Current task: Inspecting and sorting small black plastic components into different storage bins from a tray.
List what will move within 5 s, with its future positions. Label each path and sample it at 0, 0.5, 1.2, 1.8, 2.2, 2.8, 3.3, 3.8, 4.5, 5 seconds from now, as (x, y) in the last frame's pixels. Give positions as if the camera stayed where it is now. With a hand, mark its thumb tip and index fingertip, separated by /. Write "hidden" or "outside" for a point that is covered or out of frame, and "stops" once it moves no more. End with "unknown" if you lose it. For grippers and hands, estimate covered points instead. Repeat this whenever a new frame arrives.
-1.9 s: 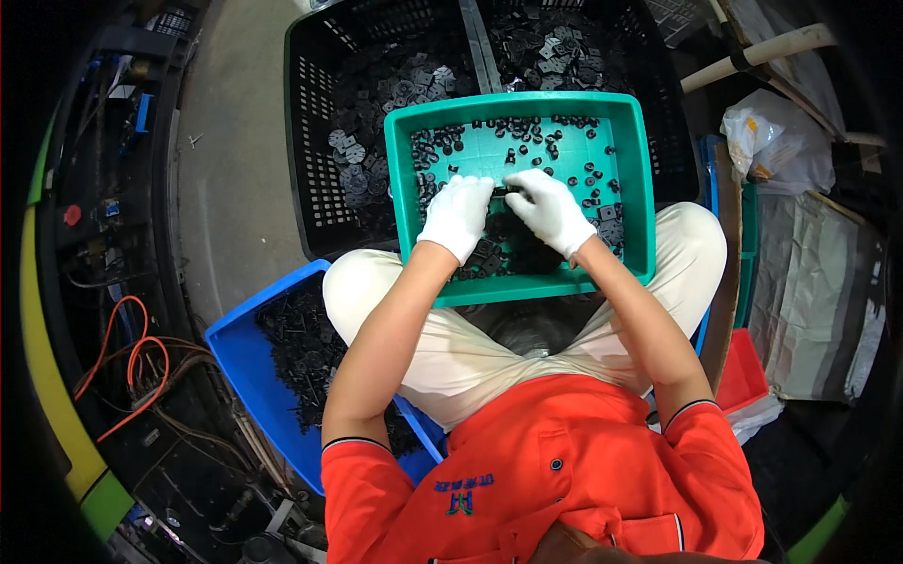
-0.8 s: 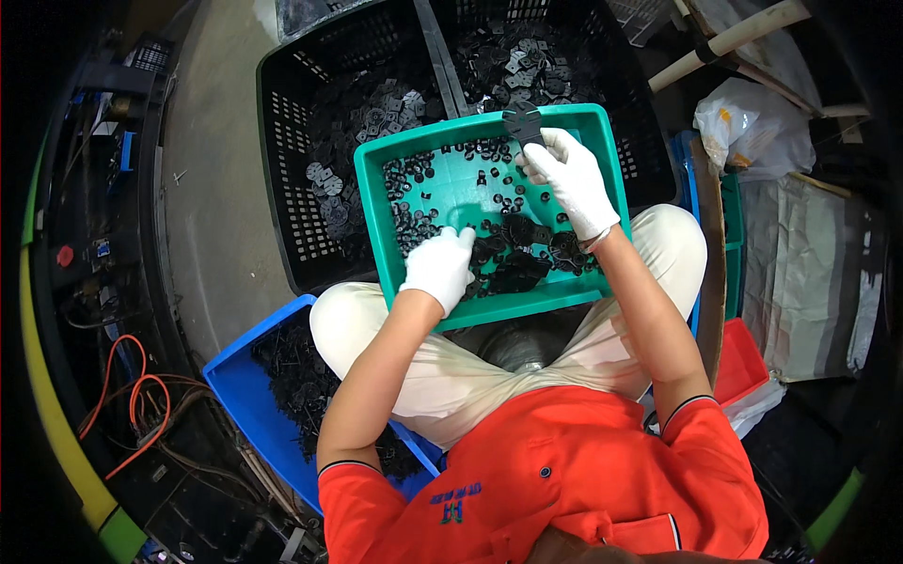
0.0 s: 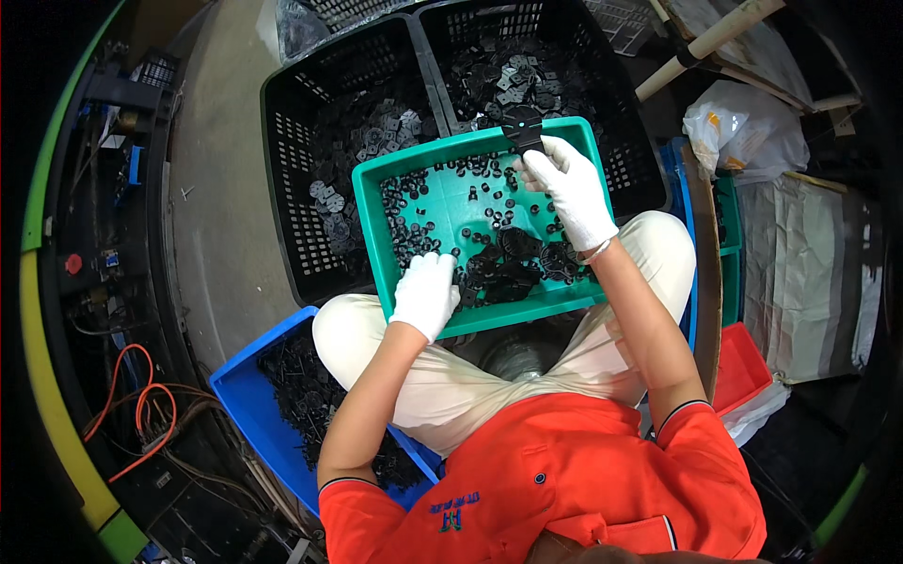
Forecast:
black plastic disc with tab: (522, 128) (495, 128) (463, 222) (454, 233) (450, 211) (372, 181) hidden hidden hidden hidden
black plastic disc with tab: hidden hidden hidden hidden hidden (521, 240) (508, 240) (521, 245) (498, 223) (542, 94)
left hand: (449, 286)/(447, 265) (442, 235)/(448, 226) (444, 226)/(449, 218) (441, 231)/(460, 232) (461, 234)/(452, 218) (379, 201)/(358, 181) (490, 252)/(482, 233) (507, 253)/(502, 237) (476, 228)/(477, 205) (476, 246)/(474, 229)
right hand: (529, 153)/(522, 147) (507, 143)/(494, 148) (468, 232)/(455, 225) (460, 248)/(456, 246) (479, 217)/(466, 215) (547, 250)/(541, 235) (523, 255)/(525, 234) (523, 258)/(531, 241) (521, 236)/(516, 229) (559, 120)/(541, 128)

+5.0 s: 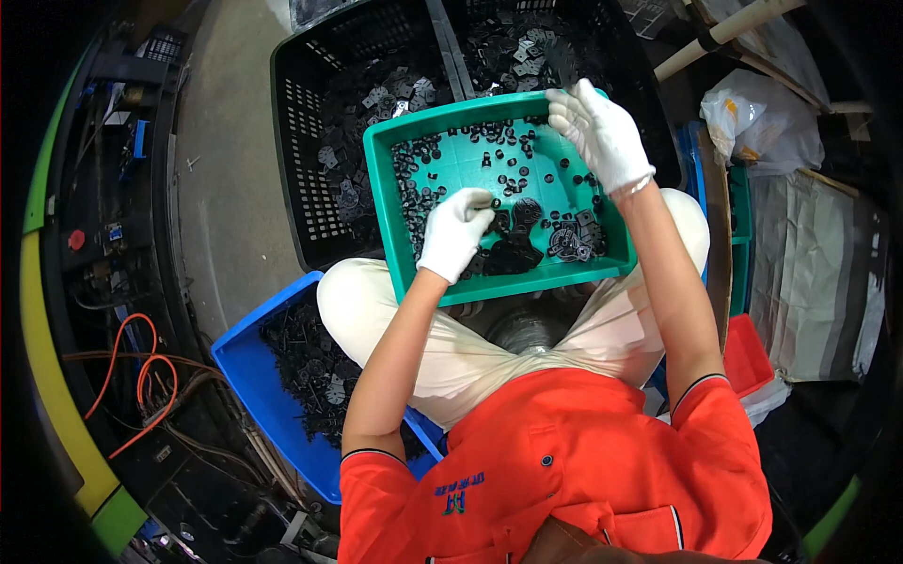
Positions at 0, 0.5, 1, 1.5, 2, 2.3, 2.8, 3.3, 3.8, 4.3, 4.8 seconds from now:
black plastic disc with tab: (526, 214) (518, 215) (505, 192) (523, 164) hidden hidden hidden hidden hidden hidden hidden
black plastic disc with tab: hidden hidden hidden (491, 210) (491, 213) (487, 207) (502, 200) (531, 141) hidden hidden hidden
black plastic disc with tab: hidden hidden hidden hidden hidden hidden hidden hidden (518, 241) (507, 217) (501, 207)
left hand: (489, 214)/(487, 197) (501, 228)/(497, 204) (515, 208)/(512, 200) (482, 219)/(476, 191) (483, 227)/(476, 203) (481, 222)/(476, 197) (492, 202)/(493, 186) (489, 203)/(485, 183) (508, 252)/(504, 235) (500, 214)/(503, 190) (496, 222)/(493, 190)
right hand: (579, 91)/(560, 98) (517, 216)/(518, 204) (529, 196)/(519, 187) (542, 182)/(535, 187) (518, 187)/(511, 174) (500, 207)/(509, 203) (522, 204)/(507, 201) (545, 155)/(535, 162) (530, 230)/(522, 224) (532, 216)/(514, 222) (523, 223)/(522, 213)

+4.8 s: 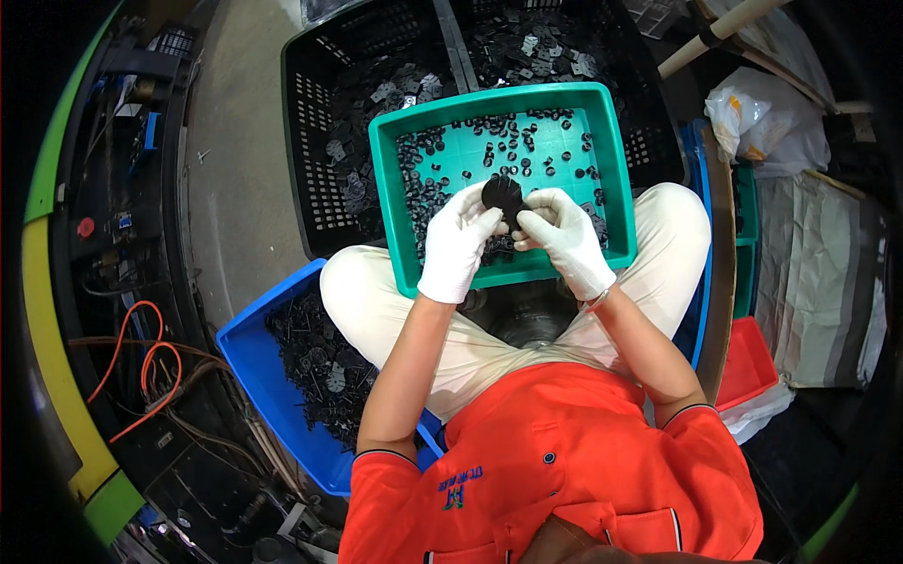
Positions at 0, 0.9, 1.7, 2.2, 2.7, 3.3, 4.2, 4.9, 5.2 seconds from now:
black plastic disc with tab: hidden (522, 219) (519, 186) (507, 180) hidden hidden hidden hidden hidden
black plastic disc with tab: hidden hidden hidden hidden (500, 237) (501, 200) (483, 127) (485, 201) (488, 207)
left hand: (496, 211)/(494, 180) (522, 227)/(511, 206) (511, 212)/(510, 207) (503, 205)/(499, 201) (474, 230)/(473, 202) (492, 212)/(491, 192) (466, 253)/(464, 234) (456, 205)/(456, 194) (468, 202)/(471, 188)
right hand: (523, 213)/(523, 204) (540, 215)/(535, 201) (525, 211)/(520, 216) (531, 199)/(523, 205) (512, 247)/(512, 225) (514, 220)/(510, 206) (501, 144)/(491, 136) (495, 180)/(477, 197) (503, 191)/(496, 181)

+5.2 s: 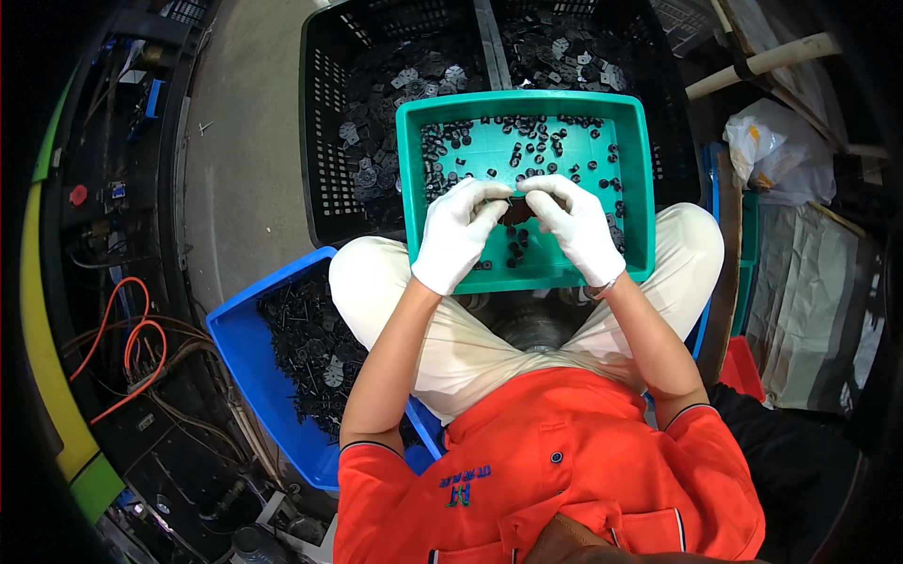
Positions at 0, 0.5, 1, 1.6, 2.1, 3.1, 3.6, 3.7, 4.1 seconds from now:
black plastic disc with tab: (516, 210) (517, 180) (521, 144) hidden hidden hidden hidden hidden hidden
black plastic disc with tab: hidden hidden hidden hidden (541, 210) (544, 190) (386, 215) (321, 276) hidden
left hand: (497, 203)/(500, 189) (501, 190)/(496, 170) (486, 183)/(485, 168) (551, 227)/(559, 204) (522, 208)/(540, 180) (529, 196)/(523, 174) (378, 227)/(373, 202) (298, 257)/(298, 237) (292, 331)/(283, 322)
right hand: (535, 196)/(527, 184) (538, 199)/(533, 195) (537, 165)/(527, 167) (578, 184)/(578, 176) (561, 217)/(551, 211) (556, 207)/(547, 204) (599, 211)/(595, 199) (605, 223)/(607, 210) (588, 244)/(583, 230)

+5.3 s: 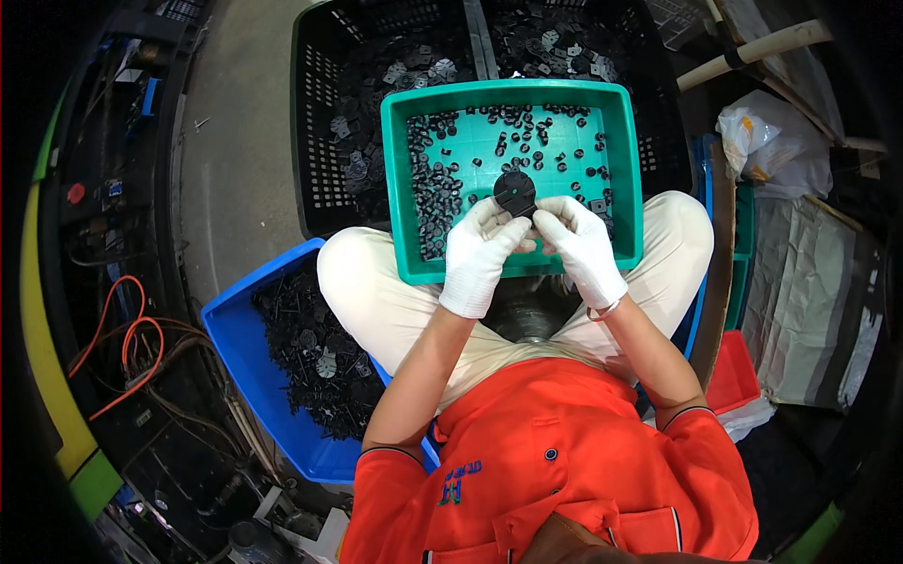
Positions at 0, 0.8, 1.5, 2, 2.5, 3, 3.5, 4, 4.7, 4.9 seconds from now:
black plastic disc with tab: hidden (567, 220) (553, 200) (555, 177) (493, 134) hidden hidden hidden hidden hidden
black plastic disc with tab: hidden (601, 222) hidden hidden hidden hidden (572, 182) (546, 177) (542, 166) (538, 167)
left hand: (517, 214)/(520, 199) (558, 225)/(554, 197) (538, 199)/(546, 183) (548, 194)/(542, 174) (493, 150)/(489, 136) (508, 160)/(503, 150) (553, 210)/(547, 192) (526, 185)/(521, 170) (535, 191)/(529, 163) (532, 190)/(526, 164)
right hand: (540, 215)/(533, 212) (612, 81)/(596, 86) (569, 205)/(566, 196) (571, 201)/(566, 185) (588, 217)/(589, 213) (590, 183)/(586, 173) (580, 185)/(579, 177) (571, 183)/(557, 185) (548, 193)/(540, 211) (545, 193)/(537, 211)

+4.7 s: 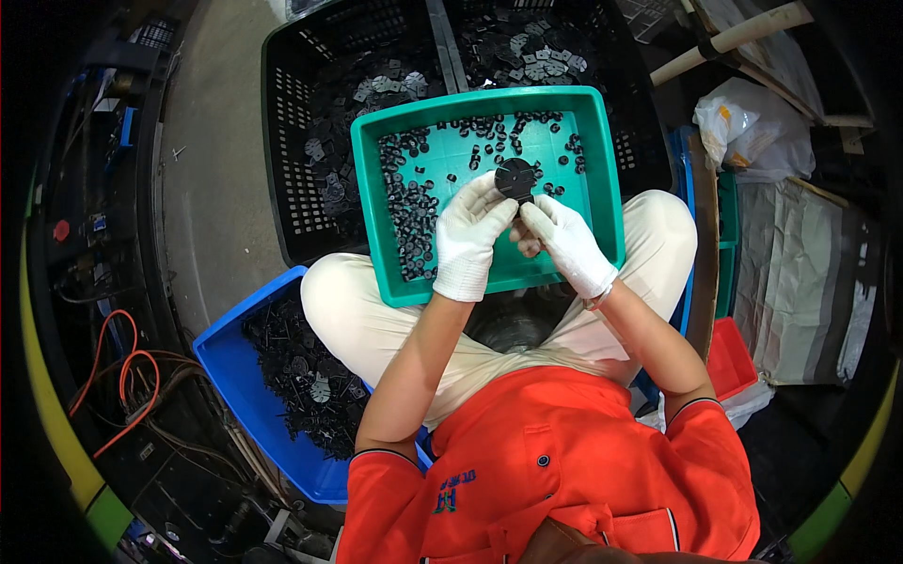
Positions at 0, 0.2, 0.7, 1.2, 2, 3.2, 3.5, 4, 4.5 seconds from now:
green plastic tray: (488, 195) (488, 195) (488, 195) (488, 195) (493, 181) outside outside (465, 62) (496, 82)
black plastic disc with tab: (515, 179) (511, 180) (505, 186) (386, 141) hidden hidden hidden hidden hidden
left hand: (511, 204)/(502, 175) (507, 203)/(500, 176) (499, 197)/(492, 175) (381, 149)/(363, 131) (346, 134)/(366, 157) (340, 164)/(376, 157) (358, 166)/(375, 148) (305, 127)/(356, 122) (397, 165)/(416, 157)
right hand: (523, 204)/(517, 223) (521, 204)/(515, 223) (513, 215)/(512, 232) (573, 187)/(570, 174) (610, 141)/(596, 159) outside outside (539, 47)/(543, 60) (708, 278)/(704, 255)

